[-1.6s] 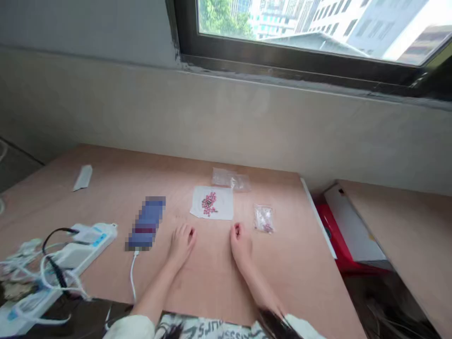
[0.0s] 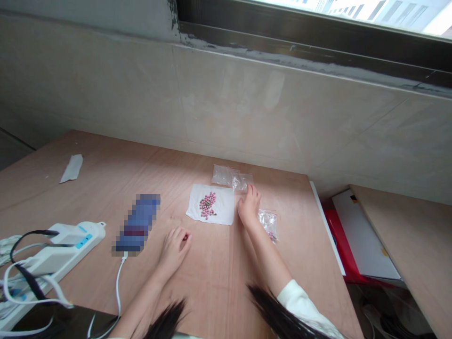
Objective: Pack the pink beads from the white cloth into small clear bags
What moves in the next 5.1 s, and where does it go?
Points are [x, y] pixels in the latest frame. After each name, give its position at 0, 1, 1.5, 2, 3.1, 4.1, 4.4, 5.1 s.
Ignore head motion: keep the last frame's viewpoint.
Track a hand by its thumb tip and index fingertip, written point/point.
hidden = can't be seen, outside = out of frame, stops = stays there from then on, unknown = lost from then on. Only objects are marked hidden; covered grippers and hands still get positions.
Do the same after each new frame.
small clear zip bag: [244, 183] [252, 183] [213, 236] [207, 222] [202, 227] [185, 236] [192, 229] [191, 228]
left hand: [191, 236]/[191, 240] [190, 237]/[191, 241] [209, 224]/[210, 227] [209, 225]/[209, 217] [200, 230]/[202, 222] [196, 239]/[197, 221] [198, 236]/[198, 216] [198, 232]/[197, 217]
right hand: [245, 199]/[246, 186] [253, 185]/[248, 182] [223, 223]/[218, 225] [206, 218]/[209, 224] [205, 230]/[208, 233] [227, 222]/[221, 216] [230, 228]/[224, 213] [218, 216]/[215, 215]

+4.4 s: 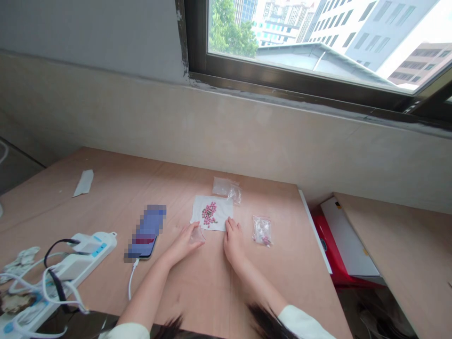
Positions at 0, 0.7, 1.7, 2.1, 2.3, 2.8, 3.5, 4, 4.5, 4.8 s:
small clear zip bag: [198, 234] [196, 233] [194, 234] [198, 235] [201, 233] [200, 227] [201, 228] [201, 225] [200, 223] [199, 222]
left hand: [202, 241]/[202, 224] [203, 237]/[201, 224] [200, 238]/[198, 224] [201, 240]/[200, 225] [204, 238]/[202, 224] [204, 233]/[202, 219] [204, 234]/[203, 221] [203, 232]/[202, 219] [203, 229]/[202, 216] [203, 228]/[202, 214]
right hand: [229, 234]/[224, 221] [219, 223]/[216, 223] [212, 228]/[209, 228] [208, 229]/[206, 230] [210, 225]/[208, 223] [215, 220]/[213, 221] [210, 223]/[208, 222] [211, 221]/[210, 222] [214, 219]/[211, 220] [213, 215]/[211, 213]

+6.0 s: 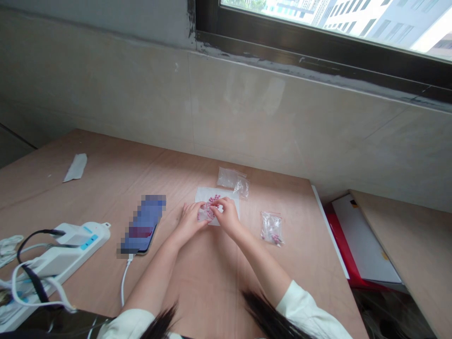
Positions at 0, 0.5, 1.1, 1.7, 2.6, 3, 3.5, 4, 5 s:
small clear zip bag: [205, 214] [201, 214] [208, 216] [210, 219] [218, 219] [248, 228] [274, 229] stops
small clear zip bag: [241, 186] [241, 186] [241, 186] [241, 186] [241, 186] [241, 186] [241, 186] [247, 189] [210, 225]
left hand: [208, 219]/[207, 206] [207, 219]/[204, 203] [206, 206]/[207, 206] [210, 210]/[210, 211] [215, 210]/[213, 213] [209, 210]/[208, 211] [201, 219]/[201, 222] [203, 213]/[204, 215] [212, 226]/[208, 229]
right hand: [213, 207]/[211, 206] [206, 210]/[204, 210] [217, 209]/[221, 206] [217, 211]/[217, 213] [227, 205]/[231, 212] [254, 217]/[254, 222] [250, 202]/[250, 193] [258, 194]/[255, 195] [213, 221]/[213, 226]

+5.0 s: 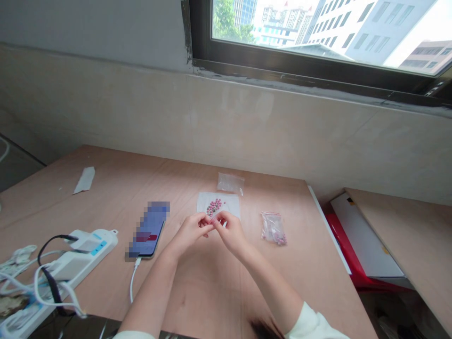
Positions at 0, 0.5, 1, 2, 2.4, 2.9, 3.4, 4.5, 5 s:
small clear zip bag: [213, 224] [210, 219] [197, 221] [197, 214] [198, 214] [199, 216] [203, 212] [198, 209] [199, 211]
left hand: [214, 224]/[211, 228] [204, 222]/[216, 213] [203, 226]/[203, 209] [202, 217]/[201, 204] [203, 217]/[202, 204] [205, 219]/[202, 206] [207, 217]/[205, 203] [186, 209]/[191, 208] [185, 211]/[191, 212]
right hand: [215, 220]/[215, 225] [218, 220]/[219, 222] [224, 207]/[223, 205] [222, 203]/[219, 204] [221, 204]/[219, 205] [218, 207]/[215, 203] [213, 203]/[211, 203] [217, 201]/[214, 201] [220, 204]/[218, 204]

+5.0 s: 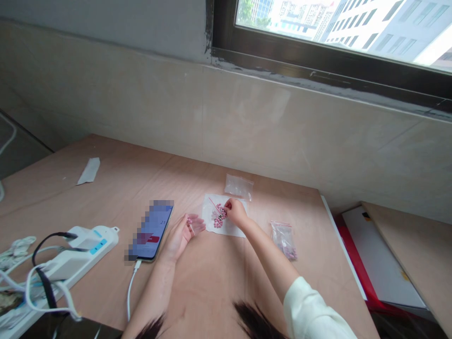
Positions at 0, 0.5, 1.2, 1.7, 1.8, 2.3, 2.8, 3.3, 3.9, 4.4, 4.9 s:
small clear zip bag: [206, 216] [213, 216] [210, 216] [207, 212] [207, 214] [206, 217] [211, 223] [204, 217] [207, 216] [209, 218] [206, 220]
left hand: [190, 215]/[197, 216] [200, 212]/[204, 214] [196, 216]/[202, 217] [194, 212]/[201, 212] [193, 214]/[200, 214] [194, 216]/[199, 218] [199, 222]/[203, 223] [194, 217]/[198, 217] [197, 216]/[199, 214] [204, 216]/[202, 214] [202, 221]/[195, 229]
right hand: [227, 208]/[224, 209] [222, 206]/[221, 207] [229, 207]/[225, 204] [232, 213]/[226, 210] [230, 215]/[225, 210] [230, 210]/[227, 211] [224, 213]/[222, 209] [219, 209]/[216, 205] [218, 209]/[217, 212] [217, 213]/[219, 216] [215, 213]/[214, 217]

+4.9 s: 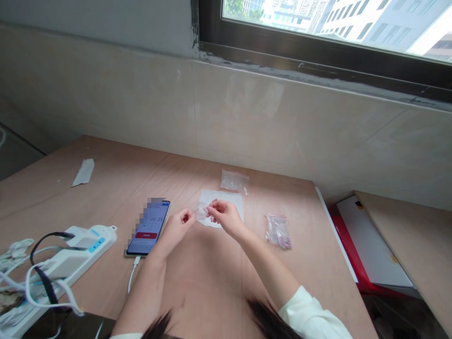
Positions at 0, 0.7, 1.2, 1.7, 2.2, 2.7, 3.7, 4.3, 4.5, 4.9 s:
small clear zip bag: [201, 214] [202, 212] [207, 212] [199, 204] [206, 211] [207, 213] [208, 214] [207, 220] [207, 224] [209, 218]
left hand: [197, 215]/[191, 223] [207, 210]/[201, 214] [209, 213]/[206, 209] [197, 204]/[198, 199] [206, 211]/[208, 206] [207, 205]/[205, 200] [202, 201]/[202, 206] [205, 205]/[206, 211] [210, 206]/[209, 212] [208, 202]/[209, 210]
right hand: [210, 207]/[209, 211] [223, 206]/[222, 208] [211, 213]/[205, 213] [217, 210]/[214, 210] [210, 210]/[207, 210] [210, 214]/[208, 212] [217, 202]/[217, 206] [214, 207]/[215, 211] [212, 207]/[214, 209] [214, 204]/[219, 208]

